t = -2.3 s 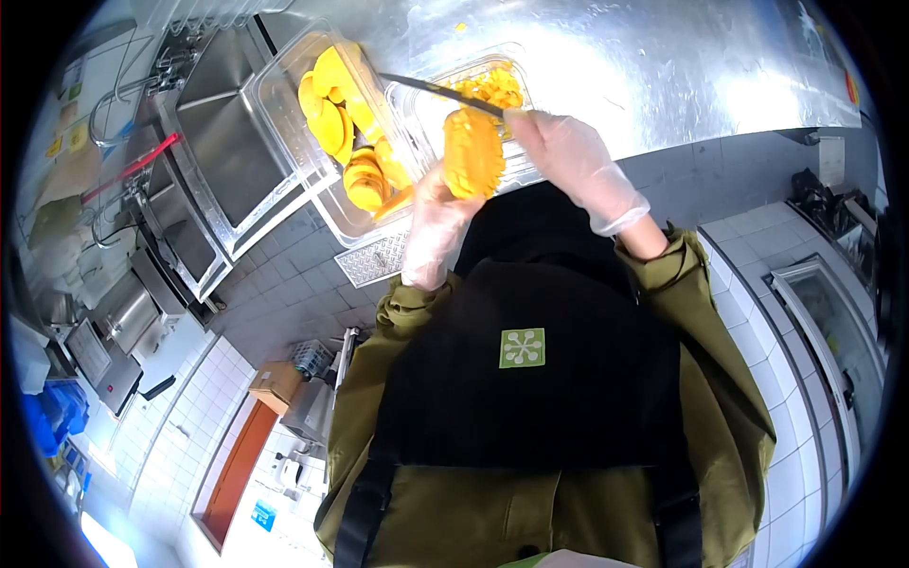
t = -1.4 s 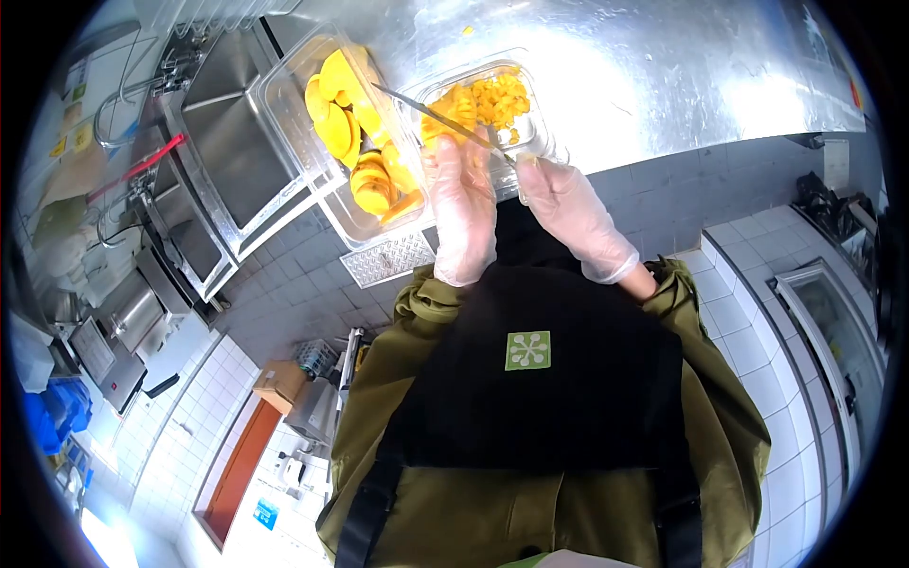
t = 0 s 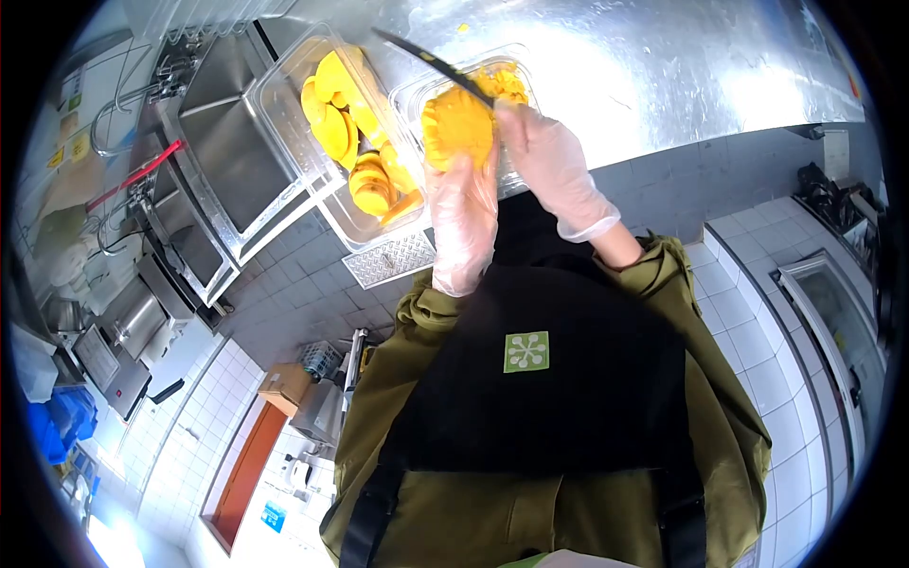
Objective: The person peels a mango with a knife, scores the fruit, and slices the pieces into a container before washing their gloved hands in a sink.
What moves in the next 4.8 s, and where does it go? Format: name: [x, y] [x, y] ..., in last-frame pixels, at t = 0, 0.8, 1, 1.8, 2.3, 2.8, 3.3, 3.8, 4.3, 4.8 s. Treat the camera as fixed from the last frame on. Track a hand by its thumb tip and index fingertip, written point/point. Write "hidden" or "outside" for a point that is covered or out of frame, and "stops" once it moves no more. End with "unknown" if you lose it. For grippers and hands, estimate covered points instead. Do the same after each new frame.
black kitchen knife: [462, 81] [450, 104] [468, 91] [457, 137] [459, 137] [454, 140] [430, 122] [460, 139] [454, 140] [456, 146]
peeled whole mango: [457, 129] [450, 141] [443, 134] [444, 144] [447, 152] [452, 147] [443, 148] [441, 160] [447, 160] [450, 163]
left hand: [464, 156]/[447, 114] [456, 164]/[439, 115] [451, 168]/[434, 126] [457, 149]/[454, 130] [458, 159]/[450, 162] [455, 166]/[442, 171] [452, 166]/[435, 172] [435, 171]/[421, 174] [441, 169]/[428, 167] [440, 179]/[433, 156]
right hand: [499, 117]/[510, 129] [504, 126]/[513, 136] [516, 118]/[522, 135] [509, 153]/[532, 158] [509, 157]/[527, 154] [506, 157]/[528, 159] [473, 144]/[507, 152] [509, 156]/[526, 157] [509, 154]/[531, 160] [512, 162]/[533, 161]

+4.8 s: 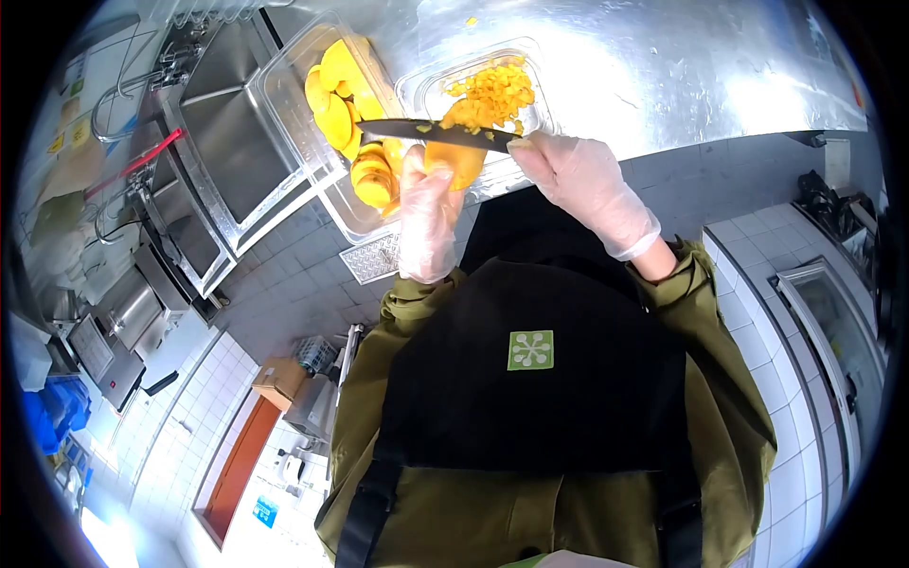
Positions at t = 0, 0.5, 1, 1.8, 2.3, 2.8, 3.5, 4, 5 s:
black kitchen knife: [462, 136] [466, 125] [449, 110] [468, 145] [476, 91] [462, 131] [457, 104] [462, 131] [457, 121]
left hand: [445, 168]/[439, 145] [451, 172]/[436, 162] [432, 178]/[420, 132] [413, 162]/[428, 110] [441, 168]/[425, 151] [411, 176]/[409, 141] [432, 174]/[425, 129] [430, 177]/[423, 132] [407, 181]/[408, 152]
right hand: [517, 153]/[538, 154] [521, 146]/[543, 154] [496, 132]/[523, 140] [524, 163]/[545, 169] [522, 117]/[544, 124] [520, 158]/[533, 158] [501, 136]/[526, 141] [512, 158]/[530, 156] [507, 154]/[516, 161]

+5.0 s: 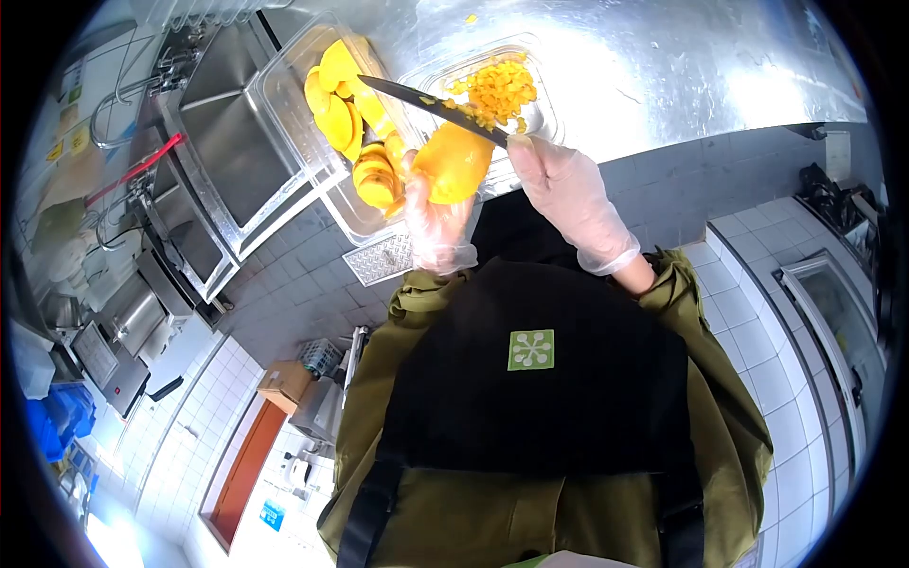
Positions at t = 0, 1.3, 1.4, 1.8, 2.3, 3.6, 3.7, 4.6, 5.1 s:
black kitchen knife: [460, 118] [477, 83] [468, 105] [474, 138] [464, 94] [486, 127] [482, 126] [480, 141] [494, 119]
peeled whole mango: [452, 162] [447, 148] [450, 152] [442, 133] [456, 148] [460, 132] [460, 132] [472, 135] [476, 140]
left hand: [411, 180]/[411, 151] [427, 173]/[420, 145] [433, 171]/[421, 157] [438, 149]/[430, 142] [428, 136]/[436, 143] [456, 125]/[461, 103] [458, 125]/[462, 106] [470, 146]/[473, 137] [483, 156]/[484, 141]
right hand: [512, 150]/[521, 158] [519, 120]/[537, 133] [523, 134]/[536, 140] [532, 158]/[545, 157] [511, 136]/[515, 132] [534, 151]/[550, 147] [528, 151]/[545, 149] [538, 162]/[551, 158] [546, 143]/[572, 148]

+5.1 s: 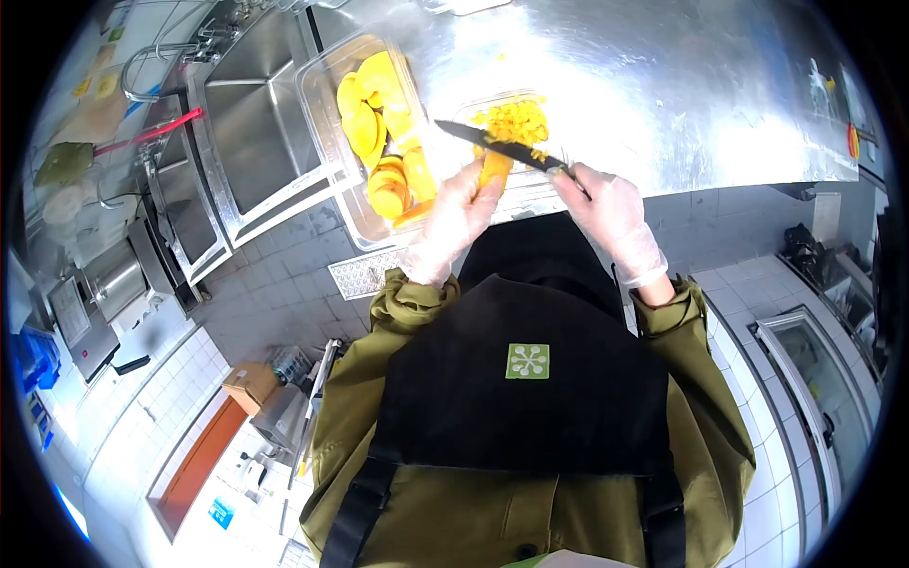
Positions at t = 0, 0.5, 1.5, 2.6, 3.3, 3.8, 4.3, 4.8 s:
black kitchen knife: [514, 151] [529, 149] [623, 172] [583, 168] [548, 126] [520, 146] [593, 166] [593, 166]
peeled whole mango: [494, 168] [528, 195] [512, 161] [384, 78] [384, 78] [384, 78] [384, 78] hidden
oval mango slice: hidden hidden hidden [341, 86] [398, 124] [346, 112] [277, 172] hidden
left hand: [499, 182]/[501, 170] [528, 198]/[548, 177] [494, 135]/[498, 131] [380, 84]/[361, 72] [429, 130]/[414, 107] [359, 122]/[340, 111] [230, 237]/[253, 195] [177, 205]/[191, 186]
right hand: [556, 178]/[577, 186] [566, 181]/[587, 182] [647, 217]/[675, 222] [609, 221]/[626, 211] [593, 206]/[584, 208] [564, 185]/[563, 169] [410, 172]/[403, 152] [197, 63]/[203, 50]

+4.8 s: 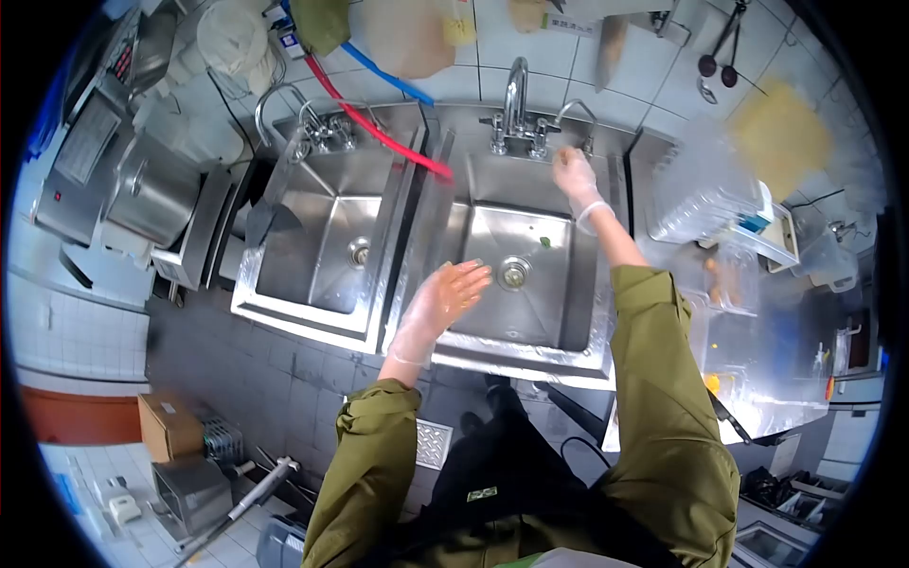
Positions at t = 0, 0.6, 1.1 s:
left hand: [451, 264]/[477, 262] [497, 164]/[515, 168] [518, 183]/[508, 181]
right hand: [555, 157]/[560, 152] [545, 143]/[561, 141] [511, 173]/[487, 178]

